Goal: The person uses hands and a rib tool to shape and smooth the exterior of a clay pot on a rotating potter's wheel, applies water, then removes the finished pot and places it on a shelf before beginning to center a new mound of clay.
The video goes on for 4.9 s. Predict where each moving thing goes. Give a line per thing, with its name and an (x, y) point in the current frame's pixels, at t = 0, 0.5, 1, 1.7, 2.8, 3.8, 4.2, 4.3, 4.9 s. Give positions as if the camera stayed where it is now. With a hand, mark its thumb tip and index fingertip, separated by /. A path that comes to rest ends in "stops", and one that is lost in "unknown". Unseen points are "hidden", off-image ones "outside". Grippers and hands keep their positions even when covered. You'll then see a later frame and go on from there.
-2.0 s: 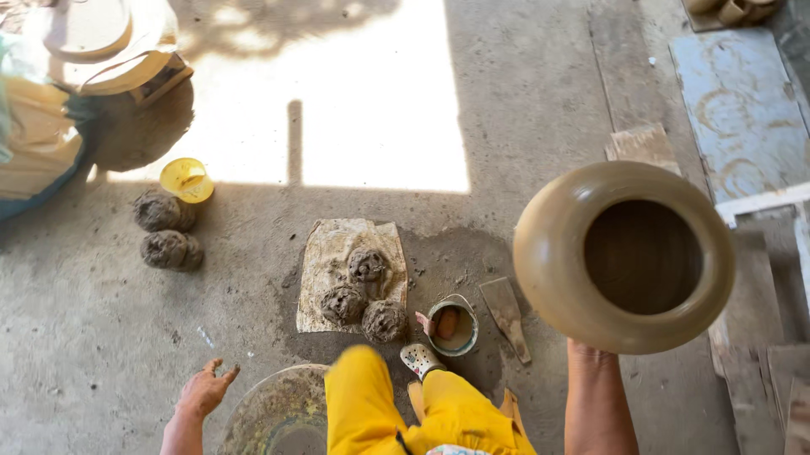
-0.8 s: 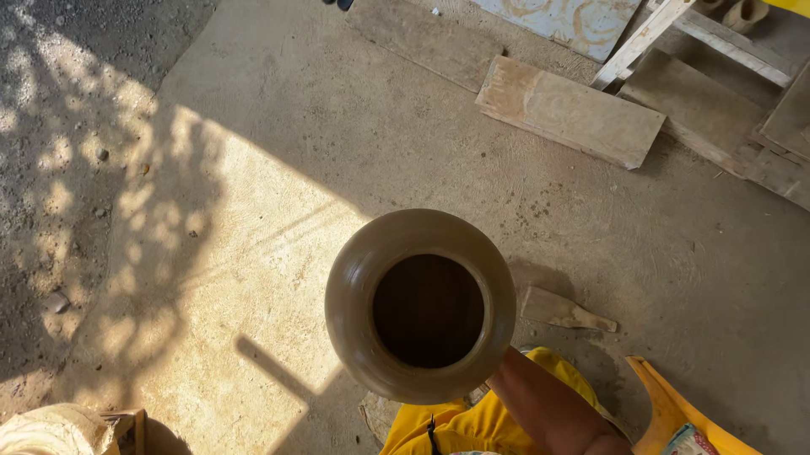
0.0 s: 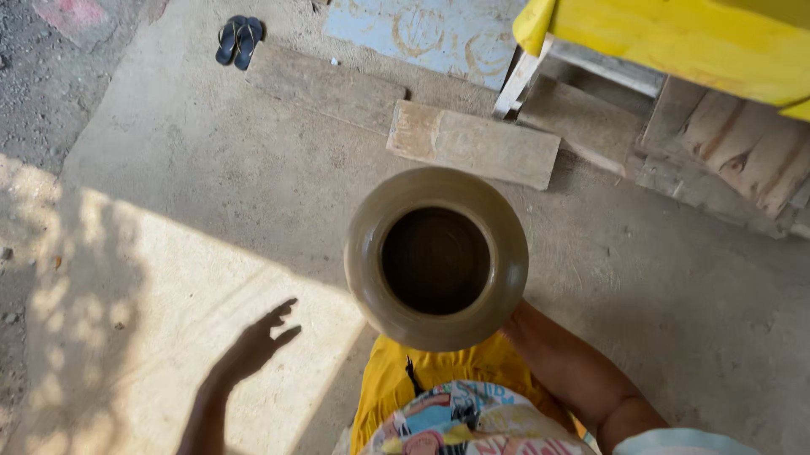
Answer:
round clay pot: hidden hidden (373, 76) outside (504, 29) (510, 7) stops
left hand: (294, 338)/(290, 314) (229, 164)/(292, 165) outside/(323, 31) outside outside/(473, 17) outside/(486, 18) (473, 7)/(484, 23) (473, 7)/(483, 24) (385, 24)/(384, 22)

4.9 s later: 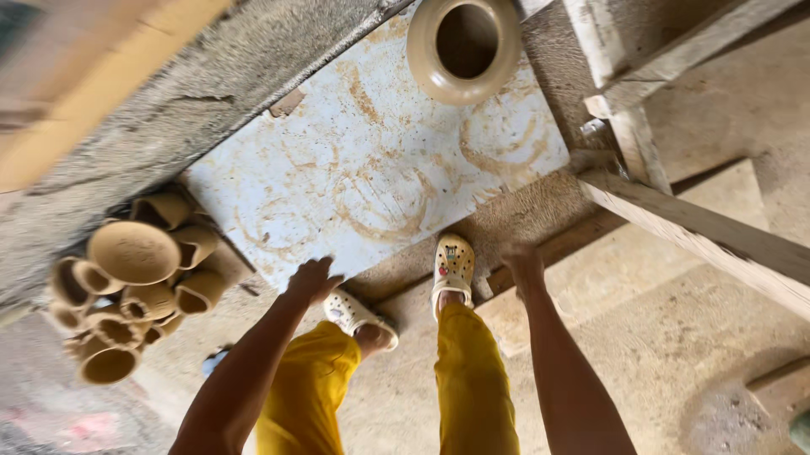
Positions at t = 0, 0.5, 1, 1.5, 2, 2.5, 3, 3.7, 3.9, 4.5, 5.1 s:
left hand: (346, 277)/(332, 258) (336, 224)/(342, 210) outside outside outside (391, 110)/(388, 87) (361, 383)/(364, 352) outside outside outside outside
right hand: (505, 255)/(510, 252) (562, 290)/(536, 286) (506, 123)/(484, 125) (508, 105)/(479, 93) (516, 91)/(478, 89) (493, 178)/(491, 176) (598, 407)/(575, 383) outside outside outside outside

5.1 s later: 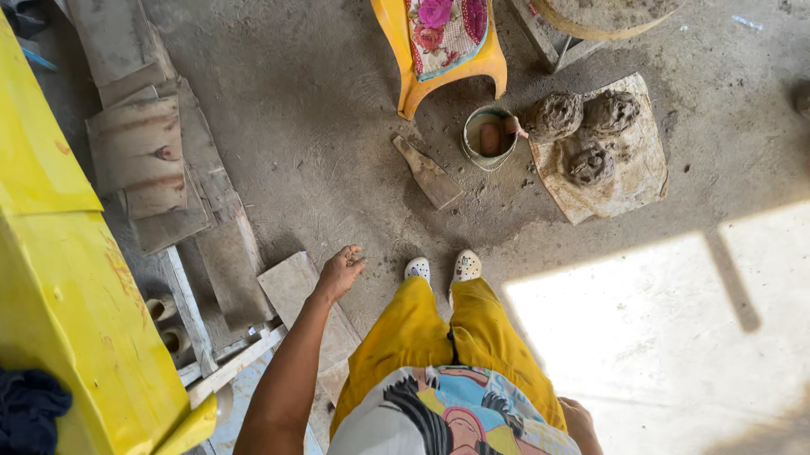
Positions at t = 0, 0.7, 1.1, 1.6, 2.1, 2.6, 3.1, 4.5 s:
left hand: (363, 266)/(356, 254) (208, 195)/(199, 205) outside outside outside outside outside (575, 80)/(573, 83)
right hand: (556, 391)/(555, 391) (448, 140)/(456, 146) (395, 100)/(404, 114) (421, 31)/(424, 48) outside outside outside (561, 138)/(555, 141)

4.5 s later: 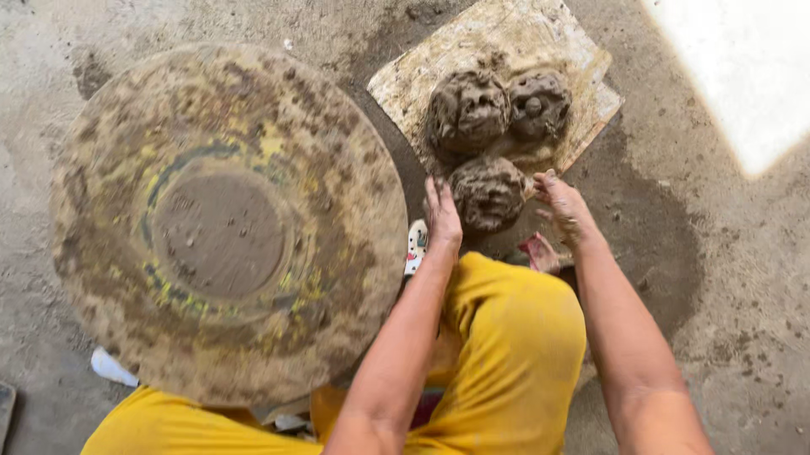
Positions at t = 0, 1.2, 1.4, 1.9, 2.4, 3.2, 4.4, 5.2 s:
lump of wet clay: (486, 195) (464, 202) (478, 176) (561, 309) (121, 381) (115, 267) (95, 341) (36, 351)
left hand: (445, 183)/(432, 176) (428, 191)/(439, 192) (435, 176)/(470, 171) (328, 354)/(361, 203) (104, 355)/(129, 293) (119, 257)/(118, 222) (135, 267)/(75, 244) (90, 269)/outside
right hand: (545, 172)/(532, 175) (476, 190)/(496, 178) (491, 182)/(515, 150) (662, 358)/(634, 245) (231, 280)/(234, 238) (206, 180)/(201, 156) (245, 222)/(246, 181) (151, 235)/(134, 183)

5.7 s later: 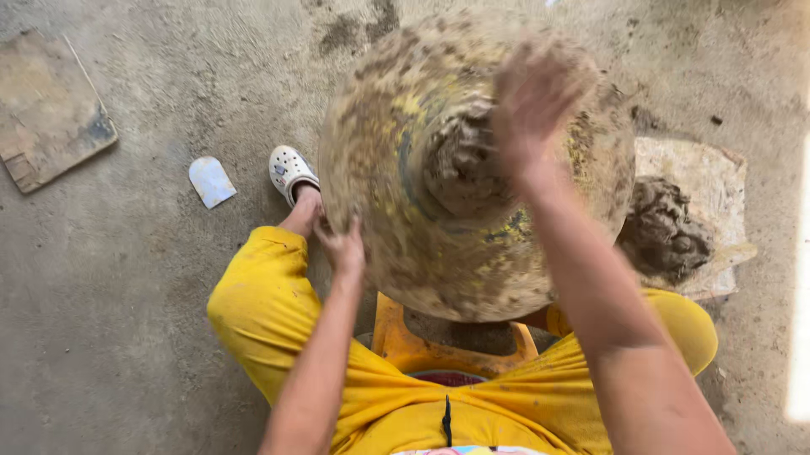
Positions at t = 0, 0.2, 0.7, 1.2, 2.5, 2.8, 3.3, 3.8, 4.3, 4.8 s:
left hand: (357, 217)/(318, 216) (415, 289)/(406, 296) (495, 362)/(498, 350) (491, 362)/(486, 340) (492, 349)/(489, 342) (486, 352)/(490, 345) (491, 348)/(495, 333) (352, 168)/(312, 129) (342, 180)/(308, 179) (349, 206)/(322, 206)
right hand: (524, 71)/(522, 17) (504, 65)/(487, 29) (491, 81)/(489, 39) (483, 96)/(480, 64) (476, 102)/(460, 66) (482, 113)/(452, 83) (470, 107)/(464, 71) (489, 162)/(546, 115) (468, 165)/(517, 114) (483, 151)/(513, 114)

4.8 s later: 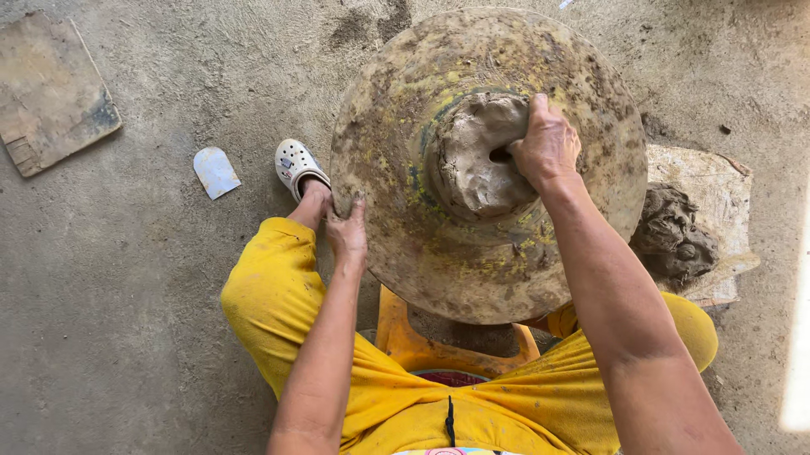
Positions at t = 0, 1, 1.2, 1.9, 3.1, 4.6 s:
left hand: (363, 199)/(335, 198) (379, 246)/(363, 248) (372, 236)/(348, 239) (397, 266)/(373, 268) (387, 265)/(374, 267) (397, 278)/(389, 277)
right hand: (502, 150)/(536, 113) (515, 138)/(524, 112) (513, 152)/(537, 85) (513, 142)/(519, 104) (491, 156)/(524, 105) (494, 152)/(519, 106)

